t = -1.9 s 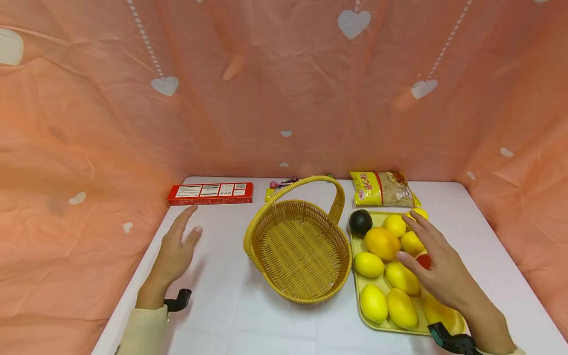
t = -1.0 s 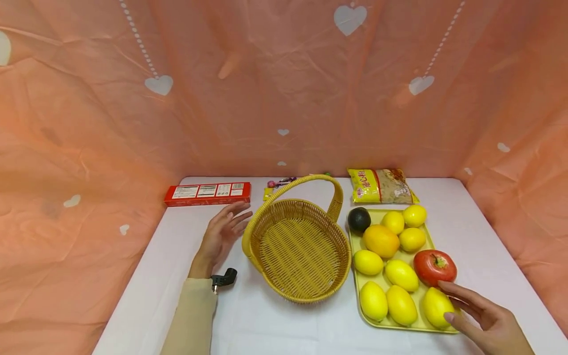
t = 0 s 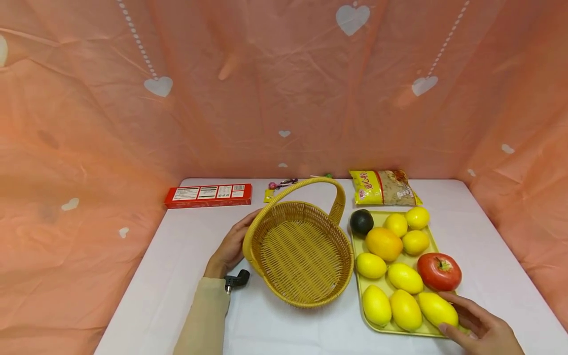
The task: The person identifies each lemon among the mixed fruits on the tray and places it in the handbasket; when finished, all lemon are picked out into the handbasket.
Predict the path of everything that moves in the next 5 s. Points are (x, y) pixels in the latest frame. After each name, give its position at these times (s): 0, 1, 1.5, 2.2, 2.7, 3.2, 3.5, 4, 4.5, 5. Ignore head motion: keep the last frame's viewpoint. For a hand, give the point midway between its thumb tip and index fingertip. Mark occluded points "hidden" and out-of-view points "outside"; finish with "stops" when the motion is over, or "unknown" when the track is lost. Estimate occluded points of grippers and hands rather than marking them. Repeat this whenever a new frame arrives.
yellow lemon: (438, 310) (312, 227) (274, 228) (267, 238) (280, 258) stops
right hand: (434, 309) (314, 226) (272, 227) (263, 234) (286, 229) (378, 257) (416, 275) (410, 275) (401, 275) (395, 276)

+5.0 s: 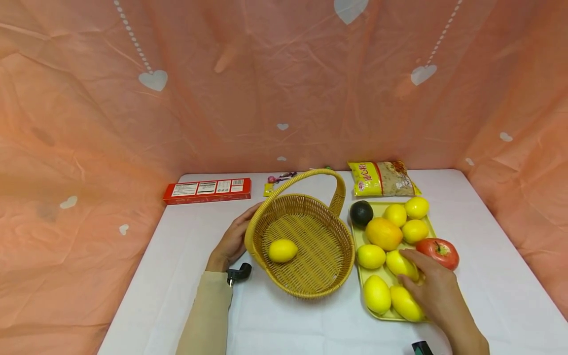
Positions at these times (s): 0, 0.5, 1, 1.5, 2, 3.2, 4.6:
yellow lemon: (402, 265) (407, 264) (352, 262) (308, 276) (305, 271) (325, 232) (325, 232)
yellow lemon: (406, 303) (406, 303) (406, 303) (406, 303) (406, 303) (406, 303) (372, 277)
right hand: (396, 266) (402, 260) (353, 260) (305, 275) (302, 269) (428, 295) (376, 272)

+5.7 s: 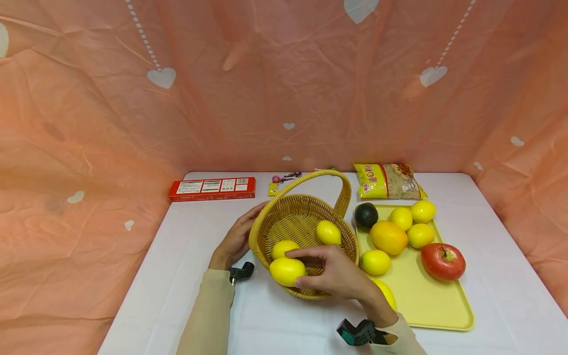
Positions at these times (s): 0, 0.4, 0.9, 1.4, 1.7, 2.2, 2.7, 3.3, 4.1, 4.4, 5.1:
yellow lemon: (383, 296) (383, 296) (383, 296) (383, 296) (383, 296) (383, 296) (385, 300) (390, 289) (319, 277) (304, 279) (305, 262)
right hand: (286, 269) (285, 267) (282, 257) (330, 253) (375, 267) (399, 298) (378, 296) (388, 285) (316, 275) (297, 277) (330, 255)

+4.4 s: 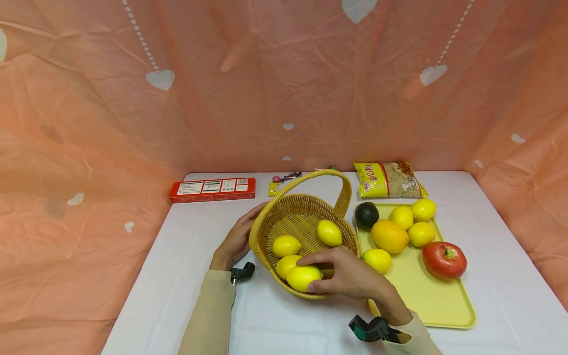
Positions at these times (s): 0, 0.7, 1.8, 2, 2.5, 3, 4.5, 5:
yellow lemon: (304, 279) (305, 259) stops
yellow lemon: (377, 260) hidden (377, 268) (378, 268) (382, 268) (338, 276) (309, 284) (309, 284)
right hand: (297, 277) (330, 255) (376, 262) (374, 265) (381, 262) (336, 271) (406, 239) (439, 209)

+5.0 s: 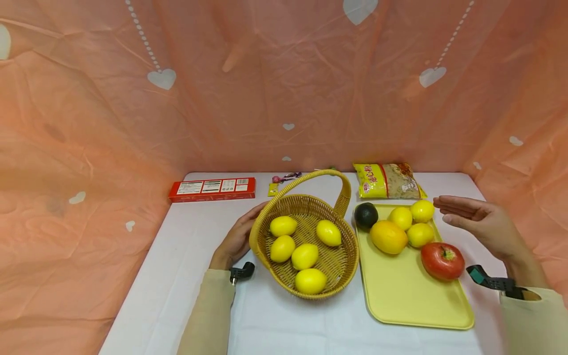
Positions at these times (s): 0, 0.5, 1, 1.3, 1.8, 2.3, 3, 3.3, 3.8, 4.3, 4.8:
yellow lemon: (422, 211) (422, 211) (423, 214) (419, 214) (421, 213) (436, 208) (362, 258) (342, 267) (316, 279) (318, 271) (316, 269)
right hand: (437, 209) (424, 201) (422, 212) (424, 215) (421, 211) (440, 208) (366, 253) (341, 264) (311, 277) (314, 266) (385, 234)

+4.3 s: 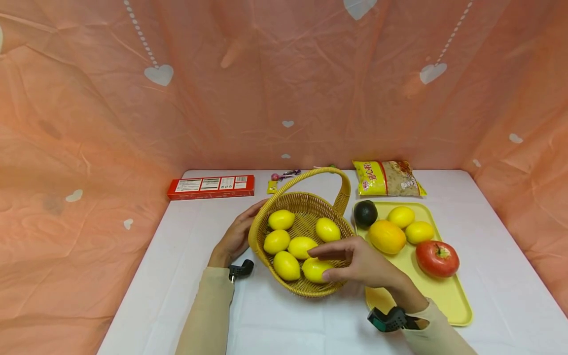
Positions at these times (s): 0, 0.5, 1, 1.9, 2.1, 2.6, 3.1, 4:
yellow lemon: (419, 232) (419, 232) (419, 232) (417, 232) (419, 232) (419, 226) (366, 251) (310, 278)
right hand: (313, 264) (384, 232) (431, 224) (420, 230) (422, 229) (424, 225) (370, 246) (306, 279)

